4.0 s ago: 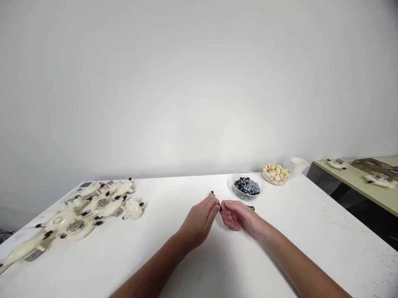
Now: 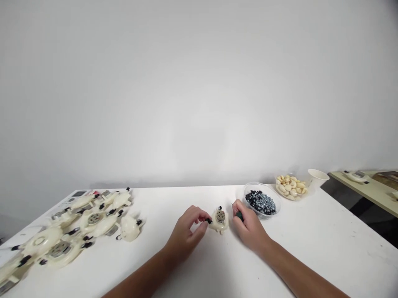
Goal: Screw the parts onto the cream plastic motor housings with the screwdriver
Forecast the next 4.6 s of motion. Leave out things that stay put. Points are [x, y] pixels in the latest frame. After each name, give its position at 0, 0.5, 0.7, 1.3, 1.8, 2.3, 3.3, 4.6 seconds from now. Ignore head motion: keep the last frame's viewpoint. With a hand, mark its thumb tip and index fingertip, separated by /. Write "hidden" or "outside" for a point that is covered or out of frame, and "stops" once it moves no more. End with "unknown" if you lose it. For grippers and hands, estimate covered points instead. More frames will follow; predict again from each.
cream plastic motor housing: [220, 220] [222, 220] [222, 220] [222, 222] [221, 222] [220, 221] [225, 233] [216, 216]
green-handled screwdriver: [239, 215] [242, 219] [242, 218] [238, 225] [238, 225] [238, 225] [241, 219] [243, 212]
small black plastic part: [209, 220] [210, 225] [209, 222] [210, 224] [210, 223] [208, 222] [213, 231] [204, 218]
left hand: [205, 222]/[210, 223] [206, 224]/[213, 227] [205, 221]/[211, 224] [208, 221]/[207, 233] [206, 222]/[208, 230] [205, 222]/[209, 224] [212, 233]/[212, 239] [206, 218]/[202, 228]
right hand: [234, 216]/[235, 217] [235, 221]/[230, 216] [237, 220]/[229, 212] [232, 230]/[223, 219] [225, 229]/[221, 222] [225, 228]/[221, 221] [227, 216]/[234, 230] [231, 206]/[227, 217]

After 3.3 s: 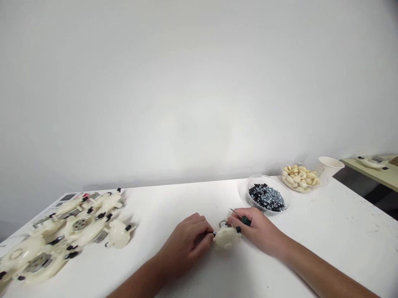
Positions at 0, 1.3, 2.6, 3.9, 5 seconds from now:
cream plastic motor housing: [226, 237] [215, 217] [213, 212] [218, 232] [225, 254]
green-handled screwdriver: [244, 219] [246, 211] [241, 215] [240, 235] [245, 252]
small black plastic part: [212, 234] [202, 219] [201, 213] [204, 223] [217, 253]
left hand: [211, 237]/[212, 244] [203, 220]/[200, 231] [201, 213]/[200, 225] [202, 225]/[201, 234] [210, 260]/[214, 259]
right hand: [228, 217]/[237, 231] [232, 205]/[229, 217] [229, 215]/[229, 227] [229, 235]/[235, 246] [225, 254]/[218, 242]

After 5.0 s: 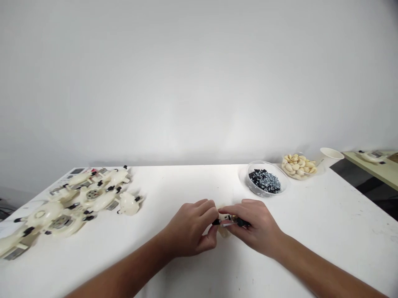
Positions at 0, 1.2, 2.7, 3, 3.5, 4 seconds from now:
cream plastic motor housing: [224, 222] [231, 208] [227, 208] [227, 209] [227, 211] [231, 212]
green-handled screwdriver: [241, 222] [247, 195] stops
small black plastic part: [216, 222] [229, 193] [230, 194] [230, 195] [230, 196] [229, 193]
left hand: [209, 227]/[213, 226] [239, 229]/[228, 200] [223, 213]/[228, 204] [225, 217]/[229, 205] [224, 218]/[228, 211] [233, 230]/[230, 204]
right hand: [223, 223]/[218, 214] [233, 196]/[231, 195] [233, 197]/[233, 196] [233, 199]/[234, 198] [233, 200]/[234, 202] [233, 196]/[233, 201]

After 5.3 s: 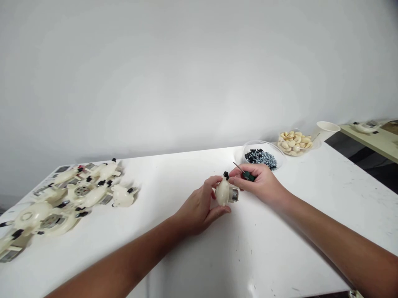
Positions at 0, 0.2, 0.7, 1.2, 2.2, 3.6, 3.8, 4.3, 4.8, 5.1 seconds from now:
cream plastic motor housing: [226, 192] [226, 191] [225, 190] [204, 176] [210, 192] stops
green-handled screwdriver: [247, 175] [247, 175] [245, 176] [235, 172] [239, 182] [240, 182] [240, 182] [241, 183] [242, 188] [241, 187]
small black plastic part: [226, 175] [226, 175] [225, 172] [203, 161] [208, 175] [210, 175] [209, 174] [209, 176] [210, 180] [210, 180]
left hand: [229, 210]/[223, 181] [229, 210]/[225, 182] [228, 207]/[223, 178] [211, 191]/[209, 172] [218, 194]/[218, 186] [213, 191]/[218, 184] [214, 191]/[219, 184] [217, 199]/[218, 186] [217, 206]/[218, 192] [219, 205]/[219, 193]
right hand: [229, 179]/[230, 181] [230, 178]/[231, 183] [231, 175]/[231, 180] [232, 175]/[226, 170] [236, 186]/[231, 180] [237, 186]/[233, 180] [236, 187]/[232, 180] [236, 188]/[232, 182] [235, 192]/[234, 188] [235, 190]/[234, 188]

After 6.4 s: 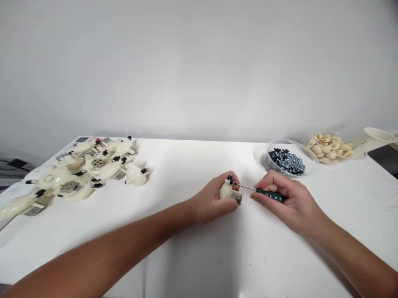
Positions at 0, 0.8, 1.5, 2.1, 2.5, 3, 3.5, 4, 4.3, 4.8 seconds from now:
cream plastic motor housing: [229, 191] [229, 189] [229, 189] [228, 191] [228, 188] [228, 188] [232, 197] [237, 198] [230, 190] [229, 186]
green-handled screwdriver: [264, 193] [265, 192] [262, 191] [263, 195] [261, 193] [263, 189] [258, 194] [262, 193] [262, 183] [262, 184]
small black plastic part: [230, 179] [231, 177] [230, 177] [229, 179] [230, 175] [229, 176] [237, 187] [241, 187] [232, 174] [227, 168]
left hand: [235, 207]/[238, 194] [236, 204]/[237, 191] [234, 204]/[235, 191] [233, 206]/[235, 193] [235, 203]/[235, 190] [237, 203]/[234, 189] [237, 212]/[238, 192] [248, 213]/[246, 197] [244, 199]/[239, 189] [239, 182]/[237, 182]
right hand: [255, 194]/[260, 195] [254, 194]/[258, 194] [249, 189]/[261, 196] [251, 191]/[260, 199] [249, 193]/[257, 195] [255, 190]/[255, 187] [242, 196]/[236, 185] [246, 193]/[242, 185] [254, 185]/[256, 180] [255, 188]/[252, 181]

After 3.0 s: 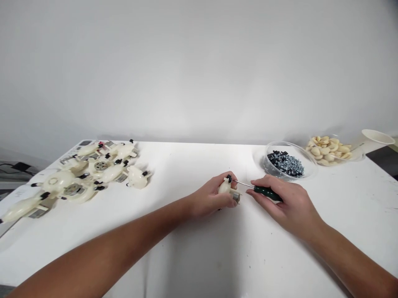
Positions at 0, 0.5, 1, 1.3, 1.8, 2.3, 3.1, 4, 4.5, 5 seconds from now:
cream plastic motor housing: [227, 190] [232, 199] [237, 200] [230, 192] [229, 188] [229, 189] [230, 191] [229, 192] [229, 190] [228, 193]
small black plastic part: [229, 178] [237, 189] [240, 189] [231, 176] [227, 171] [228, 171] [228, 174] [228, 177] stops
left hand: [236, 205]/[234, 191] [237, 213]/[238, 194] [247, 215]/[245, 199] [243, 201]/[239, 191] [239, 184]/[237, 184] [240, 186]/[238, 188] [245, 190]/[238, 187] [242, 199]/[236, 190] [242, 197]/[237, 188] [236, 198]/[234, 194]
right hand: [254, 191]/[254, 189] [241, 198]/[235, 187] [245, 195]/[241, 187] [253, 186]/[255, 182] [254, 190]/[251, 183] [257, 189]/[254, 181] [258, 188]/[253, 181] [254, 187]/[256, 192] [254, 187]/[258, 187] [255, 197]/[262, 199]

